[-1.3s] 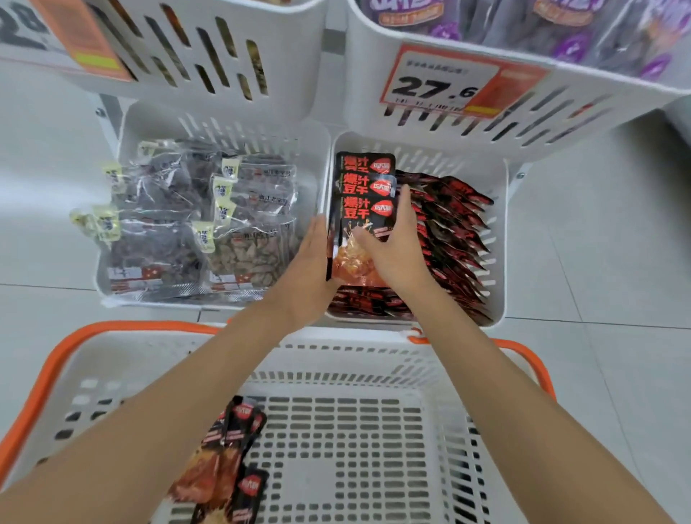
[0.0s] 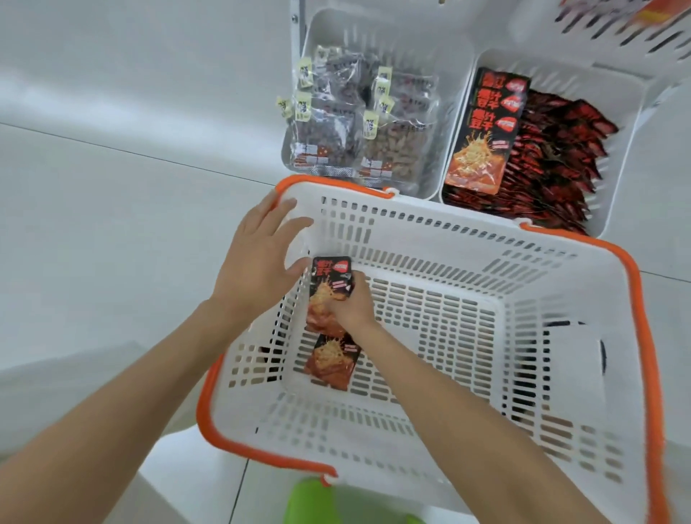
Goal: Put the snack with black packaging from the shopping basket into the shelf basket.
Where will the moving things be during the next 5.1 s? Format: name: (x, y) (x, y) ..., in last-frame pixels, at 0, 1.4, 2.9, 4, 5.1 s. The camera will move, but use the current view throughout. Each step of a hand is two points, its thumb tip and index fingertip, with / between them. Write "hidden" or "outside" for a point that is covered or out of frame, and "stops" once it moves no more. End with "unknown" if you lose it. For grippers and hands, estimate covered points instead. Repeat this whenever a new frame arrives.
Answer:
bunch of black snack packets: (328, 294) (545, 143) (574, 101) stops
black and orange snack packet: (333, 360) (333, 360) (359, 302) (520, 174) (554, 150)
left hand: (304, 261)/(305, 224) (486, 192)/(499, 119) (364, 318)/(353, 267) (477, 190)/(493, 135) (514, 194)/(541, 141)
right hand: (325, 303)/(341, 278) (517, 157)/(582, 98) (378, 300)/(375, 293) (502, 206)/(528, 148) (604, 170)/(604, 159)

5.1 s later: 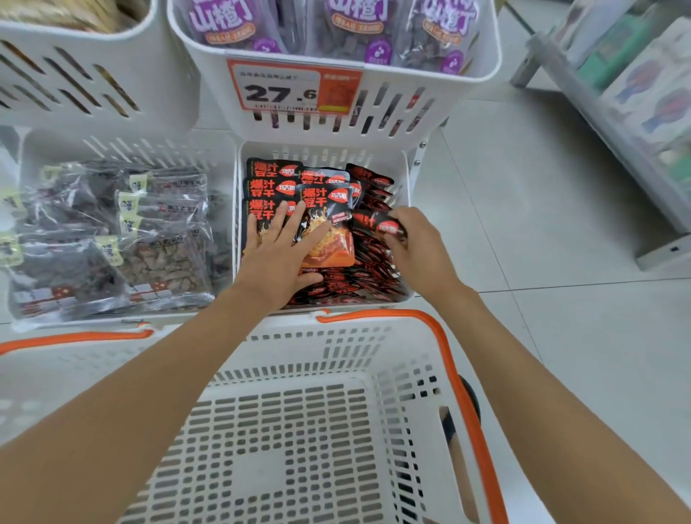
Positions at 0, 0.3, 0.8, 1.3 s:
left hand: (323, 272)/(327, 216) (322, 271)/(324, 216) (318, 272)/(313, 207) (299, 279)/(289, 216)
right hand: (388, 234)/(384, 224) (379, 245)/(386, 203) (354, 235)/(363, 193) (333, 273)/(329, 219)

